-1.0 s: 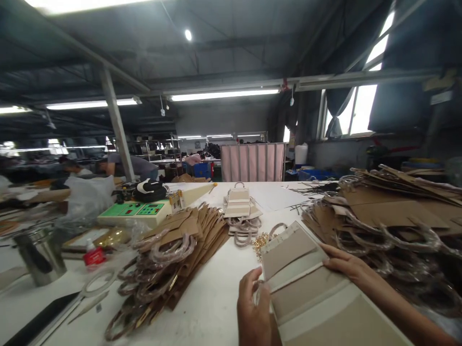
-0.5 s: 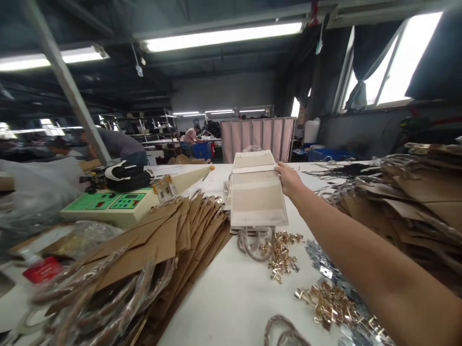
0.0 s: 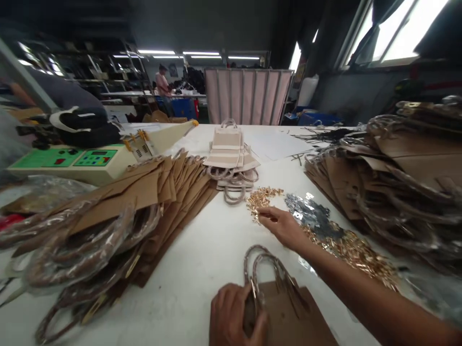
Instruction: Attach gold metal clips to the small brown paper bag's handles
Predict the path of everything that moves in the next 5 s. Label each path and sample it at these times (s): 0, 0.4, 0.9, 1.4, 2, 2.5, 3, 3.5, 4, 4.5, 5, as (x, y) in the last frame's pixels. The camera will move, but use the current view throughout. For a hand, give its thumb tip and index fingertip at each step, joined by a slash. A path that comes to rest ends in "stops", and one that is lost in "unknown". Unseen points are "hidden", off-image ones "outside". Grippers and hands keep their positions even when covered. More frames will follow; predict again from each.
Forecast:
right hand: (262, 222)/(258, 216) (334, 321)/(323, 311) (339, 287)/(339, 294) outside outside/(292, 330) outside outside outside outside outside outside

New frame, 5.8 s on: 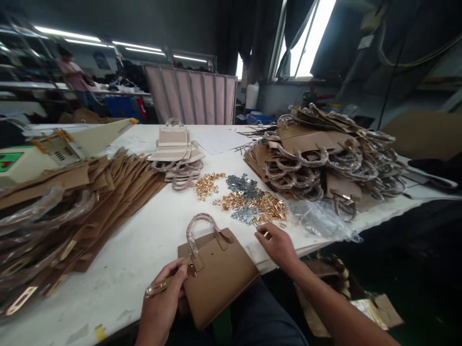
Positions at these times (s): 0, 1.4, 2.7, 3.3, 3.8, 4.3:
gold metal clip: (263, 233) (236, 244) (237, 238) stops
left hand: (188, 266)/(184, 261) (228, 239)/(226, 241) (229, 256)/(223, 243) (230, 254)/(223, 245) (231, 252)/(226, 246) (231, 247)/(228, 246)
right hand: (257, 236)/(257, 237) (238, 248)/(238, 245) (238, 240)/(238, 238) (240, 242)/(239, 242) stops

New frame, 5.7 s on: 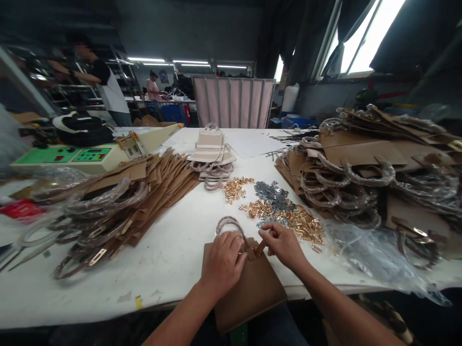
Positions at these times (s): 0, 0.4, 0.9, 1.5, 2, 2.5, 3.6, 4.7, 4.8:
gold metal clasp: hidden (249, 213) (253, 233) (238, 269) (236, 271) (236, 274) (236, 273) (250, 259) (252, 256)
left hand: (243, 254)/(244, 249) (241, 297)/(243, 302) (239, 281)/(241, 269) (238, 274)/(239, 264) (237, 276)/(235, 268) (237, 280)/(235, 271) (237, 278)/(237, 272) (229, 262)/(225, 263) (228, 259)/(220, 260)
right hand: (260, 230)/(261, 230) (251, 219)/(252, 217) (250, 238)/(253, 237) (240, 269)/(243, 270) (237, 276)/(241, 276) (239, 280)/(241, 283) (240, 266)/(239, 277) (253, 260)/(250, 258) (256, 258)/(252, 255)

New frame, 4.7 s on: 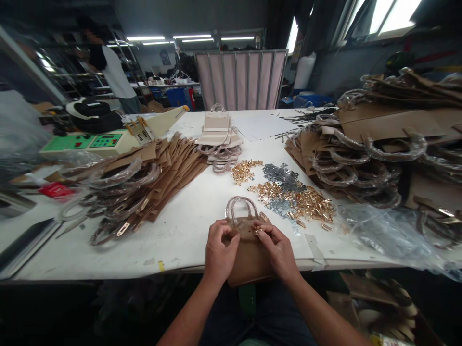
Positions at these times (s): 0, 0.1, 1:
left hand: (237, 234)/(233, 235) (236, 231)/(228, 232) (237, 230)/(242, 225)

